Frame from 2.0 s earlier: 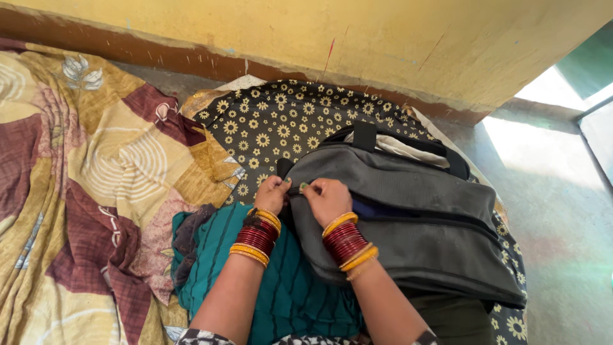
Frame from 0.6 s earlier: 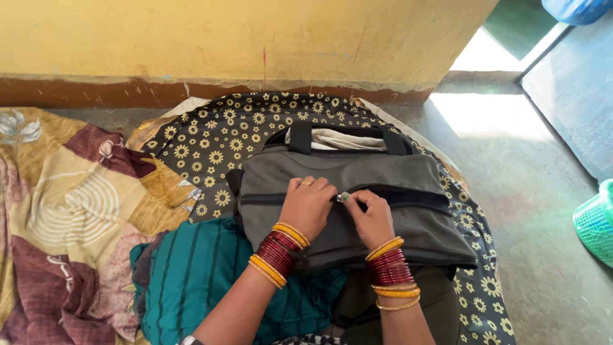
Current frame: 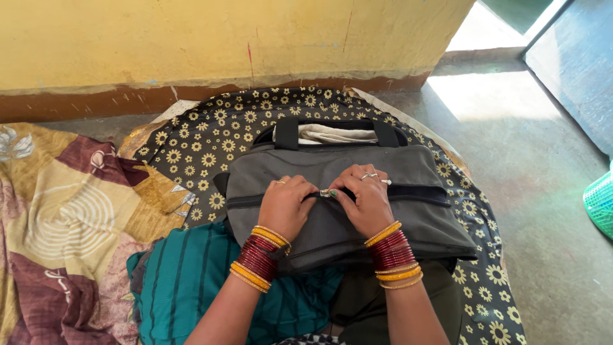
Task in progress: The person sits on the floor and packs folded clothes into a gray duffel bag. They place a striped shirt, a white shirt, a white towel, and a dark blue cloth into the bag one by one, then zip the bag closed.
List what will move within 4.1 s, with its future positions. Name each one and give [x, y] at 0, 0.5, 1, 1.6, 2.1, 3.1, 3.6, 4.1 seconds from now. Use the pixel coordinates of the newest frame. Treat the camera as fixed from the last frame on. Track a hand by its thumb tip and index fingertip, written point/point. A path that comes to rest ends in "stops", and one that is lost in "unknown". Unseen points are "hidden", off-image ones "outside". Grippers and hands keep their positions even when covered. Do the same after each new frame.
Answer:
gray duffel bag: [343, 198] [345, 196] [348, 198] [348, 199] [339, 198] [338, 202] [341, 202] [330, 204]
left hand: [313, 200]/[314, 193] [311, 199]/[313, 192] [373, 205]/[371, 193] [364, 209]/[358, 199] [359, 206]/[351, 201] [348, 202]/[342, 203] [347, 204]/[342, 204] [352, 214]/[342, 204]
right hand: [334, 191]/[333, 190] [392, 190]/[392, 189] [381, 199]/[380, 192] [374, 200]/[374, 199] [408, 192]/[406, 191] [453, 203]/[443, 197] [454, 170]/[457, 154] [374, 136]/[390, 122]

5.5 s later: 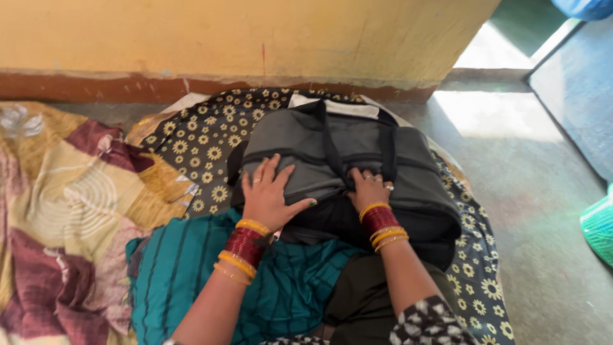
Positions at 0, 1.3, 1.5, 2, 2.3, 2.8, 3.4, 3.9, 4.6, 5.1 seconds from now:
gray duffel bag: [345, 177] [343, 182] [347, 183] [344, 183] [347, 183] [342, 178] [340, 170] [348, 168] [336, 165] [337, 169]
left hand: [311, 204]/[289, 165] [300, 227]/[296, 219] [298, 212]/[291, 209] [286, 181]/[279, 185] [286, 177]/[277, 185] [294, 190]/[296, 168] [323, 189]/[297, 147] [323, 176]/[296, 145] [309, 136]/[297, 117] [294, 138]/[287, 134]
right hand: [349, 195]/[352, 175] [337, 215]/[346, 195] [323, 240]/[329, 214] [349, 243]/[350, 220] [371, 236]/[367, 228] [411, 196]/[406, 171] [397, 171]/[397, 157] [313, 224]/[337, 225] [407, 119]/[407, 109] [377, 134]/[378, 134]

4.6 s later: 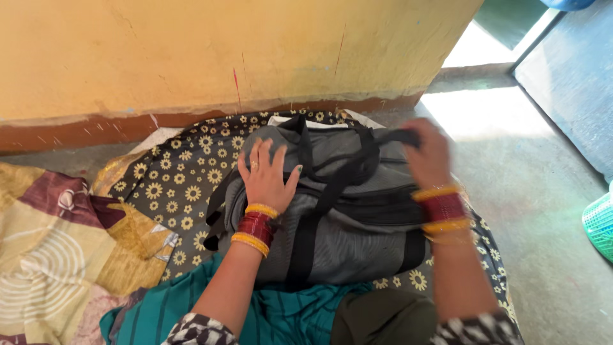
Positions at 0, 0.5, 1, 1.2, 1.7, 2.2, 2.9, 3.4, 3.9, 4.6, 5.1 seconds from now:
gray duffel bag: [330, 201] [332, 200] [336, 227] [338, 226] [347, 213] [350, 207] [356, 224] [358, 232] [370, 238] [353, 239] [357, 243]
folded white towel: [311, 123] [311, 123] [311, 123] [311, 123] [323, 128] [320, 143] [356, 192] stops
left hand: [297, 170]/[281, 149] [281, 169]/[273, 163] [347, 206]/[347, 187] [375, 259]/[378, 230] [352, 221]/[334, 237] [339, 237]/[333, 225] [309, 186]/[308, 169] [305, 218]/[307, 196] [318, 196]/[318, 169] [314, 205]/[312, 194] [328, 219]/[310, 184]
right hand: [406, 143]/[405, 131] [374, 160]/[374, 158] [429, 228]/[428, 223] [423, 208]/[432, 198] [358, 140]/[358, 116] [339, 150]/[335, 136] [342, 208]/[350, 196] [358, 228]/[372, 221] [349, 245]/[363, 220] [342, 235]/[358, 217] [335, 255]/[346, 213]

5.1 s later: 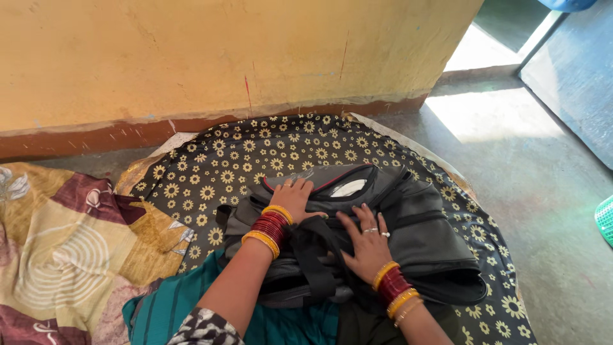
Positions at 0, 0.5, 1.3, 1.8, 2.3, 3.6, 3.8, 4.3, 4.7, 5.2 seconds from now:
gray duffel bag: [352, 238] [350, 235] [321, 197] [312, 169] [315, 171] [306, 139] [306, 136] [314, 140] [309, 147] [310, 145]
left hand: [325, 217]/[308, 186] [318, 216]/[300, 190] [296, 147]/[296, 144] [282, 149]/[263, 126] [280, 209]/[223, 201] [249, 170]/[215, 167] [264, 163]/[234, 140] [272, 154]/[267, 130] [262, 222]/[286, 193] [269, 199]/[282, 180]
right hand: [331, 250]/[340, 209] [340, 251]/[328, 214] [325, 201]/[303, 165] [316, 181]/[293, 146] [315, 177]/[294, 146] [334, 172]/[327, 145] [358, 153]/[359, 149] [359, 188]/[367, 196] [381, 223]/[366, 201] [397, 182]/[391, 172]

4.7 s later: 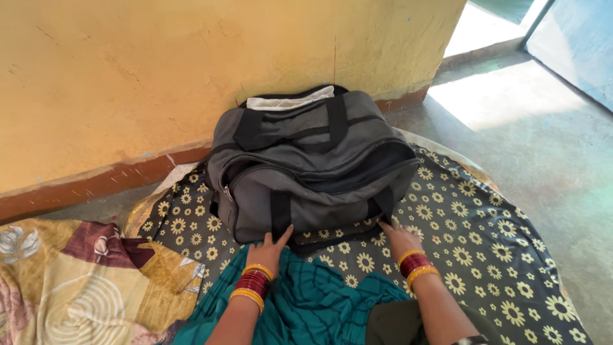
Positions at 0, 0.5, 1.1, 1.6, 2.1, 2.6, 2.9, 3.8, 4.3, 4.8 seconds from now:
left hand: [271, 257]/[292, 223] [276, 231]/[287, 209] [267, 154]/[252, 138] [251, 165]/[240, 154] [242, 158]/[240, 154] [232, 157]/[232, 153] [231, 158]/[231, 156] [241, 156]/[235, 163] [237, 152]/[233, 162] [241, 156]/[235, 149]
right hand: [400, 242]/[380, 219] [411, 198]/[403, 188] [363, 130]/[370, 106] [377, 150]/[380, 140] [377, 139]/[377, 133] [357, 155]/[361, 152] [355, 169]/[364, 163] [352, 164]/[347, 160] [356, 135]/[362, 128] [361, 124]/[375, 119]

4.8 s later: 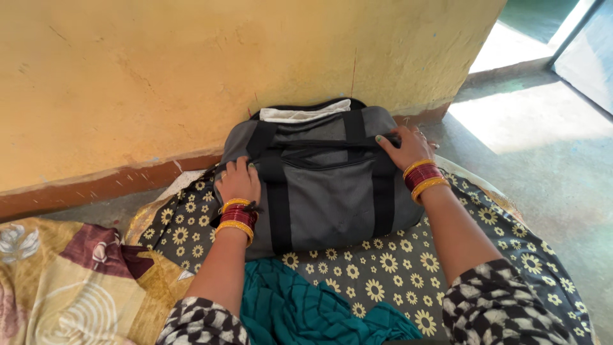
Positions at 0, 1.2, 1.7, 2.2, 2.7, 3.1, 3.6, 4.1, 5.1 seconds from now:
gray duffel bag: [319, 180] [322, 177] [321, 182] [331, 187] [331, 187] [331, 187] [323, 185] [335, 184] [323, 177]
left hand: [251, 168]/[245, 160] [257, 241]/[230, 229] [255, 234]/[222, 225] [303, 250]/[274, 229] [283, 265]/[259, 246] [253, 265]/[239, 252] [234, 223]/[218, 212] [224, 216]/[223, 209] [244, 217]/[230, 210]
right hand: [380, 140]/[394, 135] [381, 193]/[413, 177] [374, 229]/[405, 208] [346, 277]/[356, 248] [342, 285]/[357, 254] [312, 259]/[322, 237] [357, 265]/[352, 258] [311, 254]/[310, 247] [246, 178]/[252, 176]

